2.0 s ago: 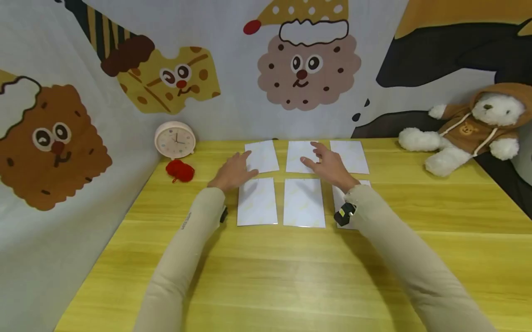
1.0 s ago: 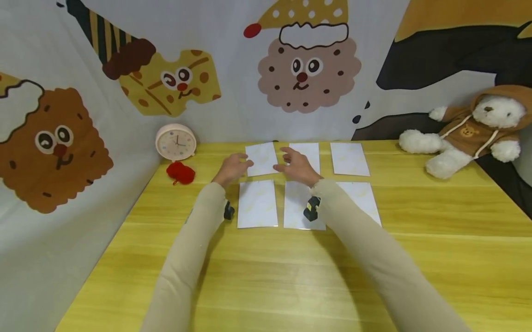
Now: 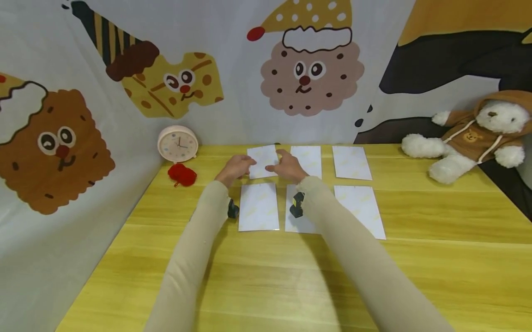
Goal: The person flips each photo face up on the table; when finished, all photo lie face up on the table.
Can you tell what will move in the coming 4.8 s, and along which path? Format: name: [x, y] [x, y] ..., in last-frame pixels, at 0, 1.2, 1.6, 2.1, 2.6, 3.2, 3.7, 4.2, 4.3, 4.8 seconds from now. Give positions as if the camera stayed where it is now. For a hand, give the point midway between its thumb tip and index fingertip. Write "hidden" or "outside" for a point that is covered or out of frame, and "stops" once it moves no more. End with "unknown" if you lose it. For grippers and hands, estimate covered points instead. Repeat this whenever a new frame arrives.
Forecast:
motorcycle rider photo: [263, 161] [264, 156] [266, 156] [268, 153] [266, 149] [263, 144] [263, 138] [261, 146] [260, 149] [259, 155]
left hand: [256, 160] [252, 154] [257, 153] [261, 148] [264, 143] [269, 148] [255, 145] [247, 150] [247, 152] [243, 159]
right hand: [273, 158] [259, 157] [260, 155] [264, 149] [266, 140] [272, 136] [274, 138] [272, 148] [272, 152] [271, 159]

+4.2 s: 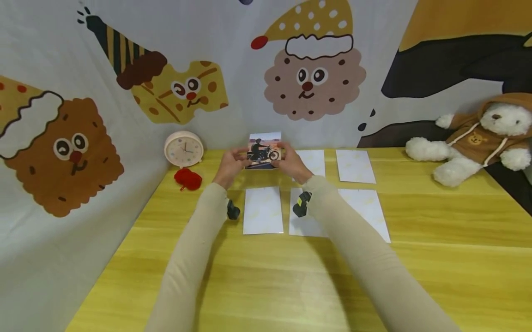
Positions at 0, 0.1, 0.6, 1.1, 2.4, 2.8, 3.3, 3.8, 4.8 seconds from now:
motorcycle rider photo: [264, 150] [264, 153] [263, 159] [264, 162] [264, 166] [265, 165] stops
left hand: [251, 154] [251, 156] [247, 163] [248, 167] [250, 175] [251, 175] [244, 180] [246, 198] [245, 201]
right hand: [275, 152] [275, 156] [274, 163] [278, 166] [280, 175] [278, 174] [278, 161] [276, 185] [264, 208]

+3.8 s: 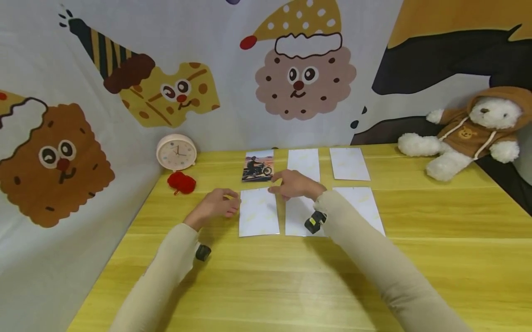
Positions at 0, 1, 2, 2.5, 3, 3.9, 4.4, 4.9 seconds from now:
dark gym portrait photo: [259, 212] [258, 211] [257, 206] [256, 204] [253, 199] [249, 196] [247, 190] [247, 185]
left hand: [240, 200] [239, 203] [238, 201] [240, 199] [242, 192] [249, 185] [253, 191] [235, 192]
right hand: [270, 186] [259, 209] [246, 208] [246, 204] [247, 197] [248, 180] [255, 182] [260, 179]

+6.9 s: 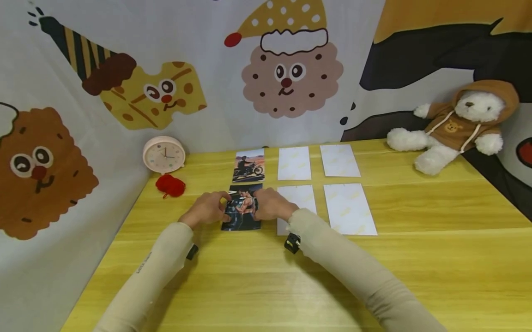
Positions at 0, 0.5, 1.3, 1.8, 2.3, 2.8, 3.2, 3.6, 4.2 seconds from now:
woman in suit photo: [298, 204] [298, 204] [298, 204] [298, 204] [298, 204] [298, 204] [295, 209] [294, 207] [288, 200]
left hand: [231, 211] [233, 211] [233, 211] [243, 202] [272, 206] [282, 212] [280, 209] [276, 198] [284, 192]
right hand: [254, 208] [259, 215] [261, 216] [260, 197] [298, 195] [303, 205] [296, 205] [285, 206] [287, 197]

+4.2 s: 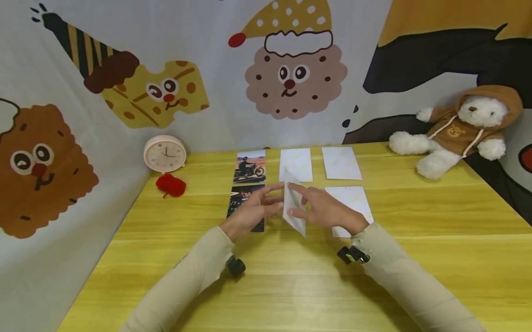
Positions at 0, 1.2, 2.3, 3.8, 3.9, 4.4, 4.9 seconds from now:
left hand: [287, 194] [286, 198] [279, 202] [286, 209] stops
right hand: [289, 199] [301, 183] [310, 199] [311, 208] stops

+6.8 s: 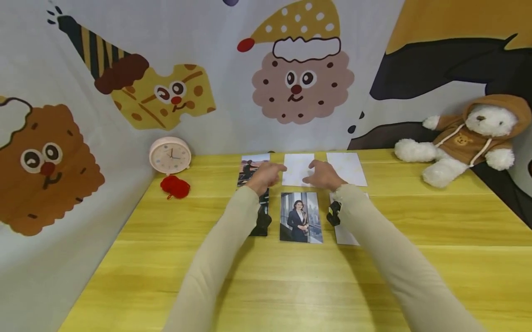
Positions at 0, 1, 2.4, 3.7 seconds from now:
sunset field portrait photo: [298, 170] [298, 164] [292, 149] [293, 149]
left hand: [288, 167] [286, 165] [296, 148] [280, 156]
right hand: [309, 173] [294, 164] [298, 146] [310, 150]

